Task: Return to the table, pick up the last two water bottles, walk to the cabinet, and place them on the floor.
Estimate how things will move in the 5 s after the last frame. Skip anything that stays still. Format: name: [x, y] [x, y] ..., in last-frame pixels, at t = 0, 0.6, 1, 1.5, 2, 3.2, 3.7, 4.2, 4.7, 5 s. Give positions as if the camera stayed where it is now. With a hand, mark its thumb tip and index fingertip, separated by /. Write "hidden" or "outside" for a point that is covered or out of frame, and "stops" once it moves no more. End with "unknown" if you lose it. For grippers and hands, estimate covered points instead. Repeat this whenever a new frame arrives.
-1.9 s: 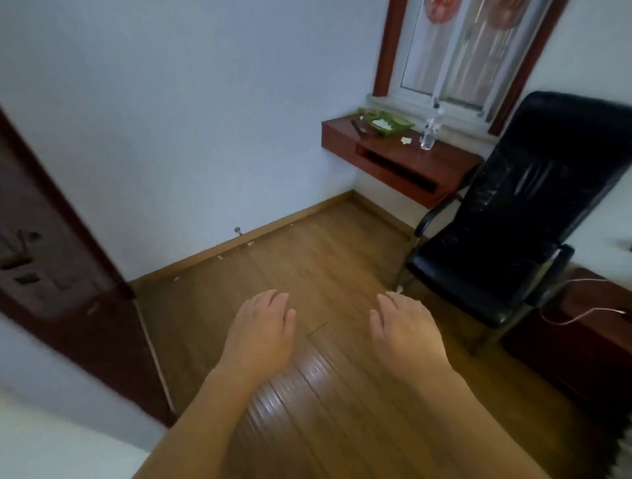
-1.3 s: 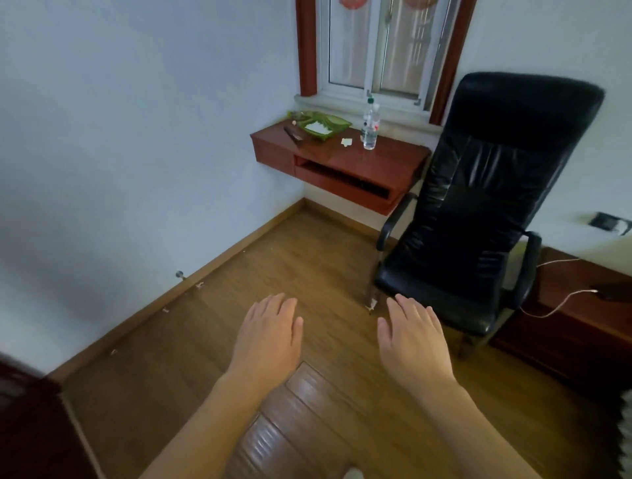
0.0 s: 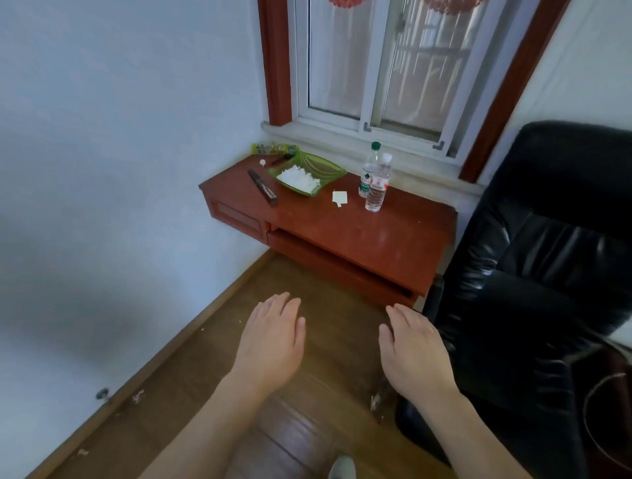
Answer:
green-capped water bottle: [368, 172] [368, 172] [368, 172] [368, 172] [371, 169] [370, 167] [369, 172] [385, 199] [416, 287] [443, 399]
white-capped water bottle with red label: [378, 185] [378, 185] [378, 185] [378, 185] [378, 184] [380, 189] [389, 186] [400, 222] [423, 345] outside
left hand: [302, 313]/[300, 292] [311, 213]/[309, 206] [315, 177]/[317, 173] [357, 152]/[359, 145] [375, 153]/[380, 140] [378, 145]/[380, 140] [377, 148]/[382, 142] [393, 175]/[401, 168] [428, 265]/[445, 259] [468, 389]/[494, 391]
right hand: [383, 321]/[389, 302] [369, 218]/[374, 214] [364, 184]/[374, 180] [384, 161]/[393, 156] [381, 152]/[392, 150] [380, 160]/[385, 158] [390, 152]/[398, 152] [407, 179]/[415, 181] [437, 292]/[448, 299] [462, 457]/outside

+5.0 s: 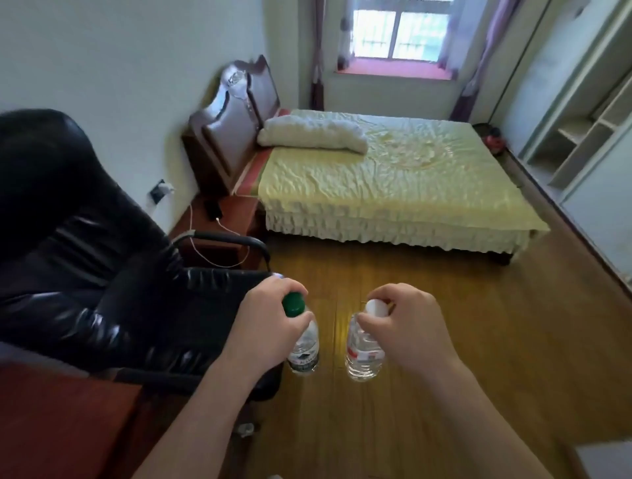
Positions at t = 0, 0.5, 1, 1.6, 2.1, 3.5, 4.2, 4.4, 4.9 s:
green-capped water bottle: [302, 338] [414, 285] [507, 258] [591, 231] outside outside outside outside outside
white-capped water bottle with red label: [365, 345] [472, 307] [565, 290] outside outside outside outside outside outside
left hand: [311, 313]/[310, 295] [433, 262]/[438, 251] [536, 237]/[543, 229] [625, 208]/outside outside outside outside outside outside
right hand: [360, 315]/[365, 301] [485, 278]/[491, 272] [584, 263]/[592, 261] outside outside outside outside outside outside

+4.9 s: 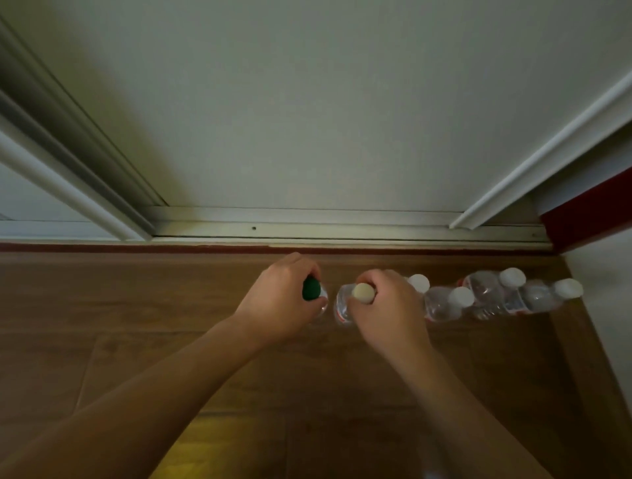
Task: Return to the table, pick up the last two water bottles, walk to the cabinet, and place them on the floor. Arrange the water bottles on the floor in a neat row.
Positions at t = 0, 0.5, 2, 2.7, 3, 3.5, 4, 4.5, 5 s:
white-capped water bottle with red label: [350, 302] [355, 299] [382, 305] stops
white-capped water bottle with red label: [489, 291] [489, 291] [489, 291] [489, 291] [489, 291] [489, 291] [491, 303] [497, 313] [491, 315]
white-capped water bottle with red label: [538, 296] [538, 296] [538, 296] [538, 296] [538, 296] [538, 296] [524, 304] [532, 310] [528, 314]
left hand: [323, 299]/[319, 286] [331, 298]/[330, 281] [464, 158]/[434, 105] [615, 235]/[585, 204] [591, 269]/[567, 245] [550, 287]/[537, 266] [531, 292]/[534, 271] [544, 304]/[538, 288] [538, 313]/[533, 293]
right hand: [351, 295]/[355, 281] [363, 287]/[371, 269] [596, 176]/[583, 121] outside outside/[613, 252] [590, 284]/[572, 266] [556, 299]/[551, 273] [554, 305]/[559, 286] [551, 310]/[554, 289]

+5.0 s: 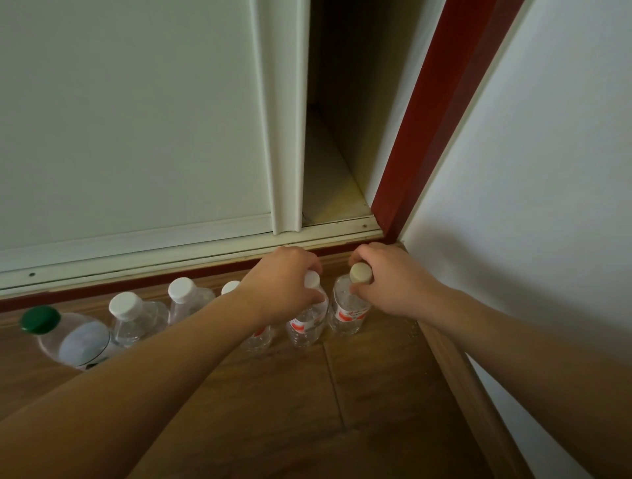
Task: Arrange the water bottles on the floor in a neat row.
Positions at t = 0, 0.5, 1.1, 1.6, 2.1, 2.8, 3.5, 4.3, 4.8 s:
white-capped water bottle with red label: [308, 311] [307, 308] [309, 307] [319, 307] [332, 304] [338, 303] stops
white-capped water bottle with red label: [350, 301] [347, 300] [345, 298] [355, 298] [367, 295] [373, 295] stops
left hand: [327, 292]/[322, 273] [323, 290]/[315, 272] [327, 284]/[310, 271] [339, 283]/[323, 271] [355, 280]/[338, 268] [364, 279]/[346, 268] [364, 279]/[346, 264] [364, 278]/[350, 265] [361, 283]/[350, 266]
right hand: [346, 287]/[345, 264] [350, 285]/[342, 263] [349, 286]/[339, 263] [360, 285]/[350, 265] [374, 283]/[362, 262] [380, 281]/[371, 261] [381, 283]/[371, 261] stops

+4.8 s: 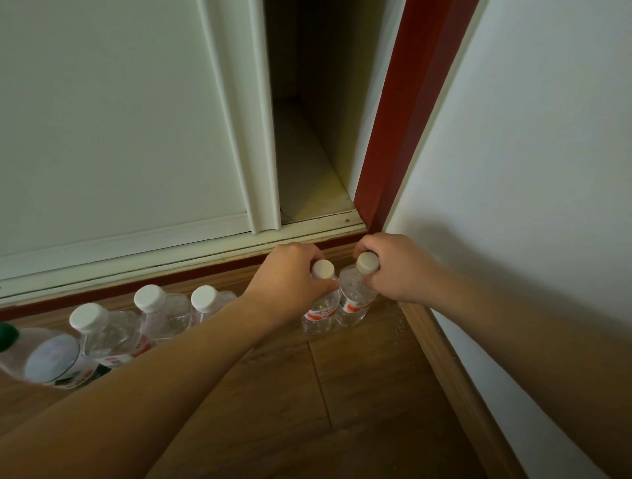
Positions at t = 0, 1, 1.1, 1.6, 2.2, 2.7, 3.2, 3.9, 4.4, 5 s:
white-capped water bottle with red label: [165, 313] [165, 313] [165, 313] [165, 313] [165, 313] [165, 313] [165, 313] [173, 330] [204, 325] [210, 327]
white-capped water bottle with red label: [219, 308] [219, 308] [219, 308] [219, 308] [219, 308] [219, 308] [219, 308] [217, 321] [247, 319] [251, 322]
left hand: [339, 281]/[328, 264] [340, 280]/[328, 263] [340, 279]/[328, 262] [338, 281]/[328, 261] [330, 279]/[315, 242] [210, 282]/[198, 236] [153, 305]/[151, 266] [176, 313]/[176, 292] [191, 305]/[206, 285] [205, 301]/[218, 280]
right hand: [362, 283]/[351, 258] [358, 281]/[351, 260] [359, 281]/[352, 260] [359, 282]/[352, 257] [344, 267]/[340, 229] [231, 284]/[219, 237] [179, 311]/[166, 272] [204, 311]/[200, 286] [234, 309]/[233, 287] [238, 311]/[234, 288]

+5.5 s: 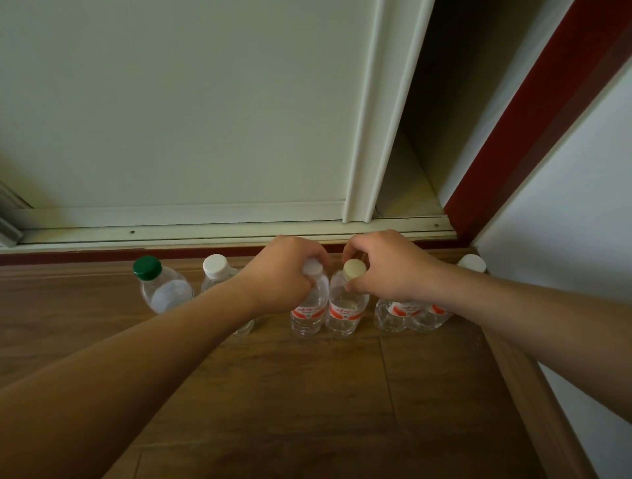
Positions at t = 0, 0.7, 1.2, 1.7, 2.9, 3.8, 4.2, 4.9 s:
white-capped water bottle with red label: [309, 300] [329, 303] [334, 299] stops
white-capped water bottle with red label: [347, 300] [368, 301] stops
left hand: [308, 276]/[332, 261] [331, 281]/[354, 266] [337, 279]/[357, 264] [337, 279]/[356, 263] [337, 282]/[355, 264] [342, 282]/[356, 255] [343, 282]/[354, 253] [344, 282]/[353, 261]
right hand: [344, 284]/[341, 261] [365, 289]/[359, 265] [371, 285]/[364, 262] [371, 284]/[363, 261] [374, 287]/[361, 265] [373, 287]/[362, 261] [373, 287]/[362, 261] [374, 285]/[364, 266]

